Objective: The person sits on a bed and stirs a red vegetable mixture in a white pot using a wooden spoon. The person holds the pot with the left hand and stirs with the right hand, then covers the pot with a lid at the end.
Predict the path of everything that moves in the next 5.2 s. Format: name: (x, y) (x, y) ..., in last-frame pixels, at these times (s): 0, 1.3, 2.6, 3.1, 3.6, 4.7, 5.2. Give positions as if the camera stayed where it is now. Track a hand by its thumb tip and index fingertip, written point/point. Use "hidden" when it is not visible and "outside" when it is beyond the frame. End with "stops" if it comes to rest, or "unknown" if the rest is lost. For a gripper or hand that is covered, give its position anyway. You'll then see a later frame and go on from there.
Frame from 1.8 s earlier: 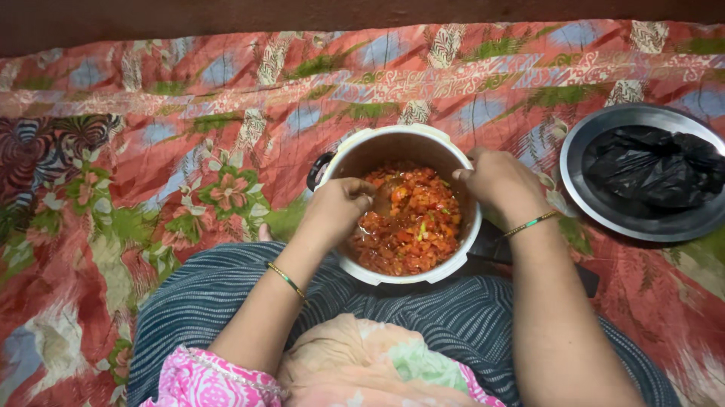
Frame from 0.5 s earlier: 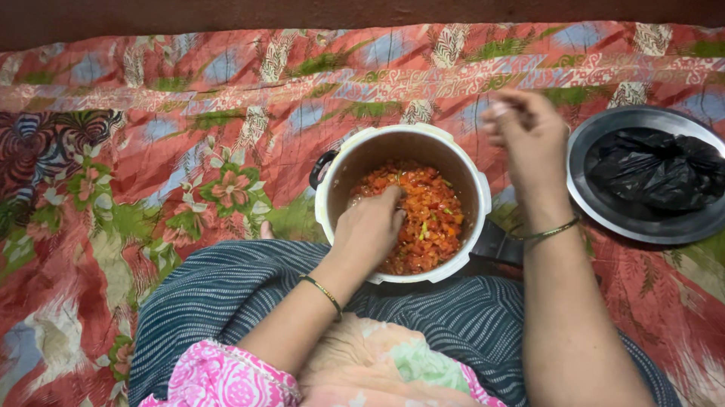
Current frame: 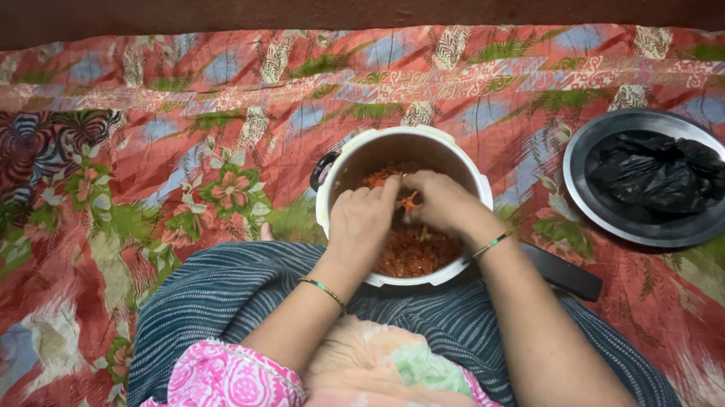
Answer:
white pressure cooker pot with black handles: (404, 205) (416, 208) (421, 209) stops
wooden spoon: (406, 199) (450, 172) (448, 161) (422, 191) (433, 200) (417, 175) (429, 171)
left hand: (384, 207)/(393, 180) (338, 188)/(337, 151) (332, 176)/(324, 167) (341, 176)/(349, 169) stops
right hand: (409, 218)/(400, 185) (462, 164)/(459, 145) (459, 166)/(453, 152) (437, 190)/(431, 182) (457, 181)/(450, 175) (430, 172)/(429, 160) (442, 164)/(440, 154)

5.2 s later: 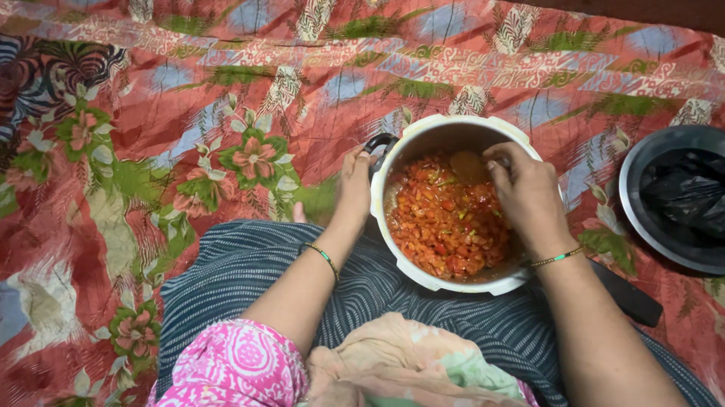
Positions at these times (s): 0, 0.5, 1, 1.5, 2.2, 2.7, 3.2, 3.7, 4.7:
wooden spoon: (473, 166) (465, 169) (466, 180) (473, 165) (461, 174) (485, 177) (468, 174) (456, 178) (486, 166)
right hand: (490, 161)/(489, 150) (480, 166)/(480, 156) (475, 167)/(478, 162) (494, 156)/(498, 147) (472, 166)/(477, 160) (506, 162)/(507, 155) (489, 160)/(493, 153) (467, 172)/(473, 167) (504, 151)/(510, 149)

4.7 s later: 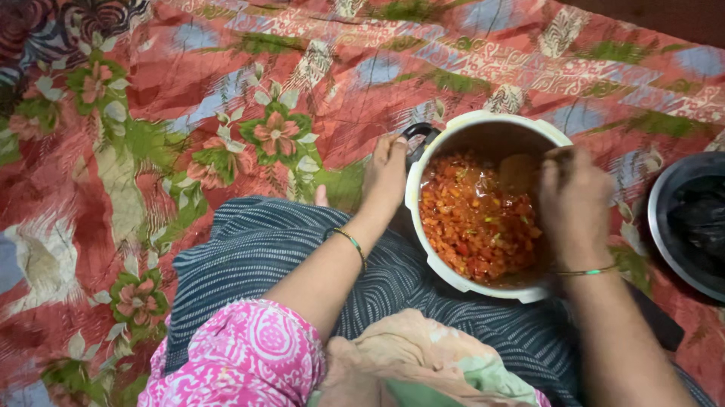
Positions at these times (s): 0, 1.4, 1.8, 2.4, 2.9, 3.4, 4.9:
white pressure cooker pot with black handles: (503, 205) (504, 202) (506, 204) (499, 206) (500, 207) (496, 203) (463, 171)
wooden spoon: (524, 172) (505, 176) (543, 175) (526, 169) (488, 165) (471, 168) (470, 211)
left hand: (401, 140)/(399, 138) (403, 140)/(400, 136) (401, 138)/(401, 138) (400, 141)/(402, 142) (402, 141)/(403, 142) (412, 145)/(405, 141) (375, 137)/(377, 134)
right hand: (547, 158)/(553, 156) (519, 168)/(521, 161) (572, 161)/(580, 161) (560, 170)/(559, 159) (522, 169)/(522, 157) (495, 176)/(498, 166) (527, 241)/(523, 230)

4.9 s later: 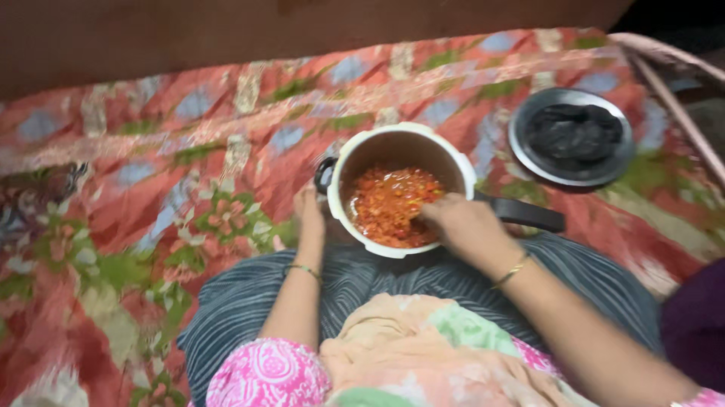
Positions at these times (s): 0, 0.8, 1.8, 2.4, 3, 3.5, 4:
white pressure cooker pot with black handles: (401, 189) (409, 179) (409, 179) (426, 193) (426, 188) (417, 198) (419, 196)
wooden spoon: (421, 220) (436, 210) (436, 210) hidden hidden hidden hidden
steel plate with black plastic bag: (571, 137) (620, 149) (610, 140) (430, 176) (421, 184) (419, 194) (421, 195)
left hand: (308, 184)/(311, 181) (315, 182)/(323, 185) (312, 196)/(321, 195) (335, 215)/(343, 205) (334, 205)/(334, 200) (341, 208)/(348, 196) (332, 192)/(340, 184)
right hand: (436, 225)/(431, 217) (655, 147)/(651, 155) (640, 178)/(639, 184) (492, 195)/(497, 197) (512, 221)/(526, 188) (479, 252)/(483, 212) (478, 244)/(496, 212)

